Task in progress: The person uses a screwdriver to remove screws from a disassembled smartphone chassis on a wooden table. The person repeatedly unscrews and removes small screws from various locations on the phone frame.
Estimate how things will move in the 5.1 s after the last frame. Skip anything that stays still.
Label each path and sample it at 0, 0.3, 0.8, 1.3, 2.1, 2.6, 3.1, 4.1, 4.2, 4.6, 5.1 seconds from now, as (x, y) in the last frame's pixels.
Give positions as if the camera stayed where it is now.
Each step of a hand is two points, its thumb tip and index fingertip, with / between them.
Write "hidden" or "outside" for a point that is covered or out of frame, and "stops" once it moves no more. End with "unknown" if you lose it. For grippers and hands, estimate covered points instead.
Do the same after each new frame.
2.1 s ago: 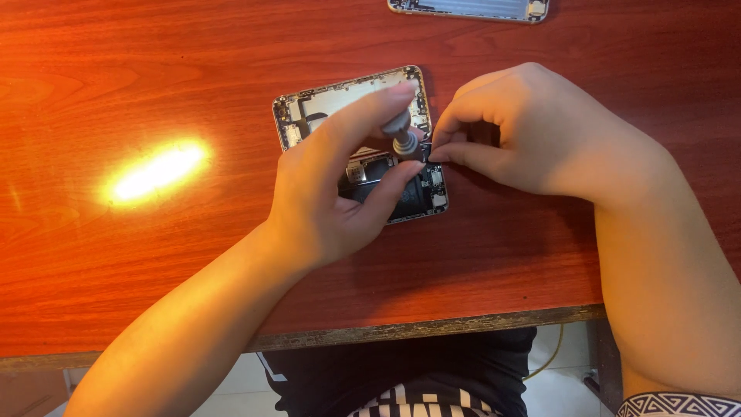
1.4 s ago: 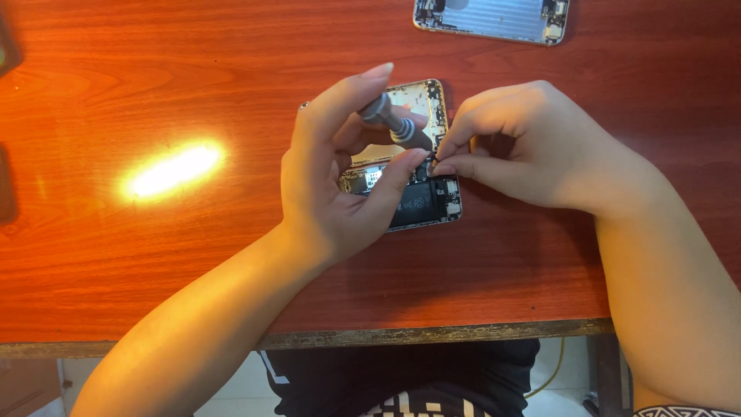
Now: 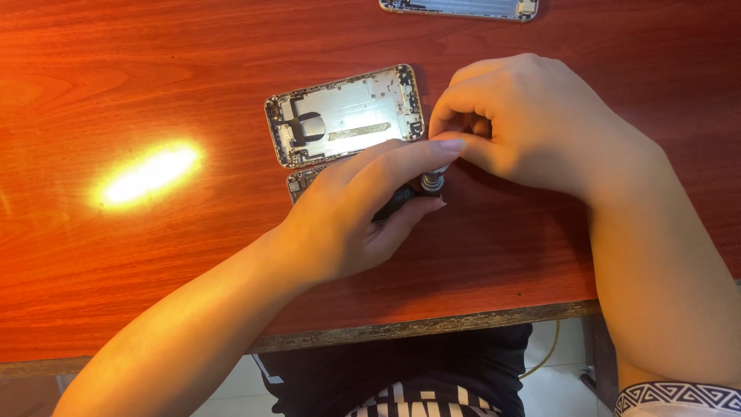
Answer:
silver precision screwdriver: (432, 182) (432, 187) (432, 195) (433, 203) (415, 175) (405, 158) (366, 123) (350, 123) (347, 124) (390, 162) (427, 189)
left hand: (434, 195)/(448, 150) (434, 197)/(465, 174) (390, 228)/(461, 228) (385, 220)/(473, 215) (416, 199)/(471, 195) (414, 180)/(399, 120) (387, 148)/(327, 73) (378, 149)/(308, 80) (377, 149)/(303, 80) (402, 181)/(380, 125) (436, 203)/(442, 163)
right hand: (452, 139)/(446, 149) (447, 154)/(445, 159) (455, 155)/(447, 161) (454, 154)/(450, 165) (448, 157)/(448, 168) (429, 152)/(436, 158) (414, 170)/(425, 171) (408, 162)/(413, 163) (410, 158)/(414, 159) (423, 145)/(433, 149) (443, 150)/(436, 157)

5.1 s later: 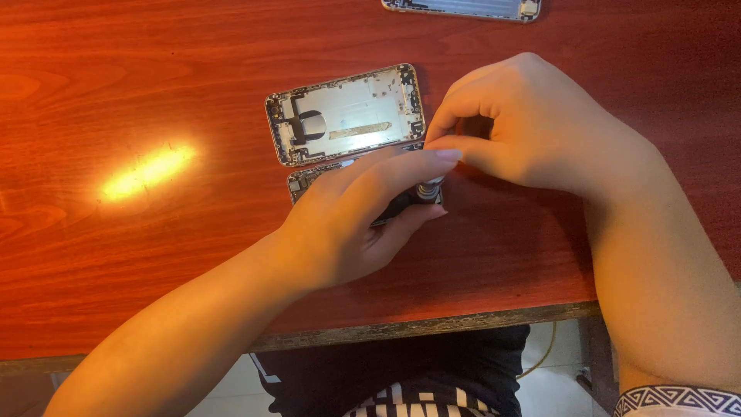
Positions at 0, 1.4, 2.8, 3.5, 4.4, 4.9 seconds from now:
silver precision screwdriver: (428, 189) (445, 212) (358, 116) (311, 75) (219, 13) (219, 9)
left hand: (437, 203)/(443, 163) (392, 224)/(482, 217) (385, 141)/(329, 58) (337, 93)/(247, 16) (210, 9)/outside (214, 5)/outside
right hand: (444, 150)/(437, 157) (447, 157)/(444, 169) (414, 164)/(424, 167) (417, 139)/(419, 138) (349, 109)/(362, 112) (342, 112)/(356, 107)

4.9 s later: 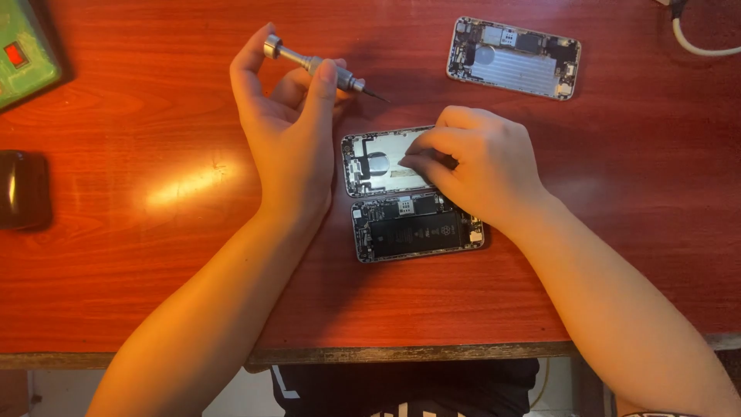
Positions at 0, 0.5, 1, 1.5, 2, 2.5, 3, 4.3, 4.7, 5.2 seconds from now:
silver precision screwdriver: (325, 72) (340, 76) (388, 107) (393, 111) (394, 112) (390, 108) (392, 112) (418, 137) (416, 134) (465, 175)
left hand: (326, 70)/(275, 35) (355, 84)/(290, 27) (397, 128)/(382, 67) (401, 128)/(382, 64) (406, 130)/(375, 67) (406, 126)/(370, 63) (408, 129)/(373, 66) (424, 148)/(420, 103) (423, 146)/(413, 95) (468, 189)/(468, 146)
right hand: (402, 157)/(414, 155) (418, 156)/(428, 150) (448, 129)/(457, 132) (437, 145)/(441, 143) (413, 166)/(423, 158) (413, 164)/(424, 160) (413, 170)/(423, 159) (416, 164)/(432, 164) (418, 172)/(427, 158) (477, 185)/(516, 191)

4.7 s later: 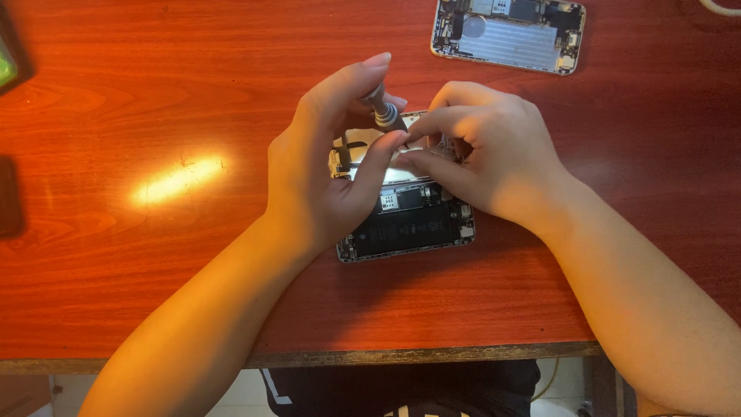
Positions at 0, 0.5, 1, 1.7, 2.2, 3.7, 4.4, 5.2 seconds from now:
silver precision screwdriver: (386, 115) (445, 160) (469, 178) hidden hidden hidden hidden (392, 77)
left hand: (397, 129)/(377, 70) (450, 175)/(447, 126) (472, 192)/(485, 145) (546, 202)/(550, 213) (484, 180)/(534, 198) (533, 223)/(531, 230) (496, 189)/(529, 217) (415, 103)/(377, 64)
right hand: (399, 158)/(410, 142) (467, 170)/(509, 176) (484, 177)/(513, 174) (513, 176)/(527, 178) (511, 178)/(515, 176) (490, 178)/(529, 165) (502, 178)/(508, 178) (453, 157)/(488, 153)

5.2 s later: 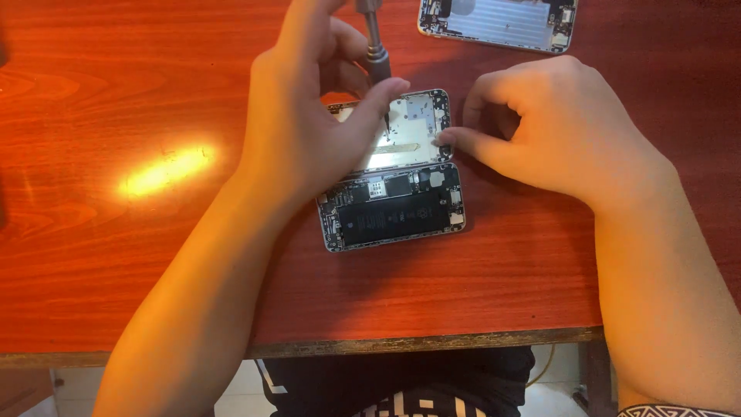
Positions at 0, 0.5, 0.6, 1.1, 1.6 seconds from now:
silver precision screwdriver: (376, 56) (393, 72) (395, 72) (404, 79) (420, 92)
left hand: (402, 85)/(359, 42) (411, 101)/(399, 16) (414, 103)/(401, 19) (421, 109)/(411, 13) (438, 108)/(428, 37)
right hand: (444, 141)/(480, 138) (434, 144)/(472, 135) (432, 152)/(439, 135) (420, 160)/(425, 140) (425, 135)/(483, 148)

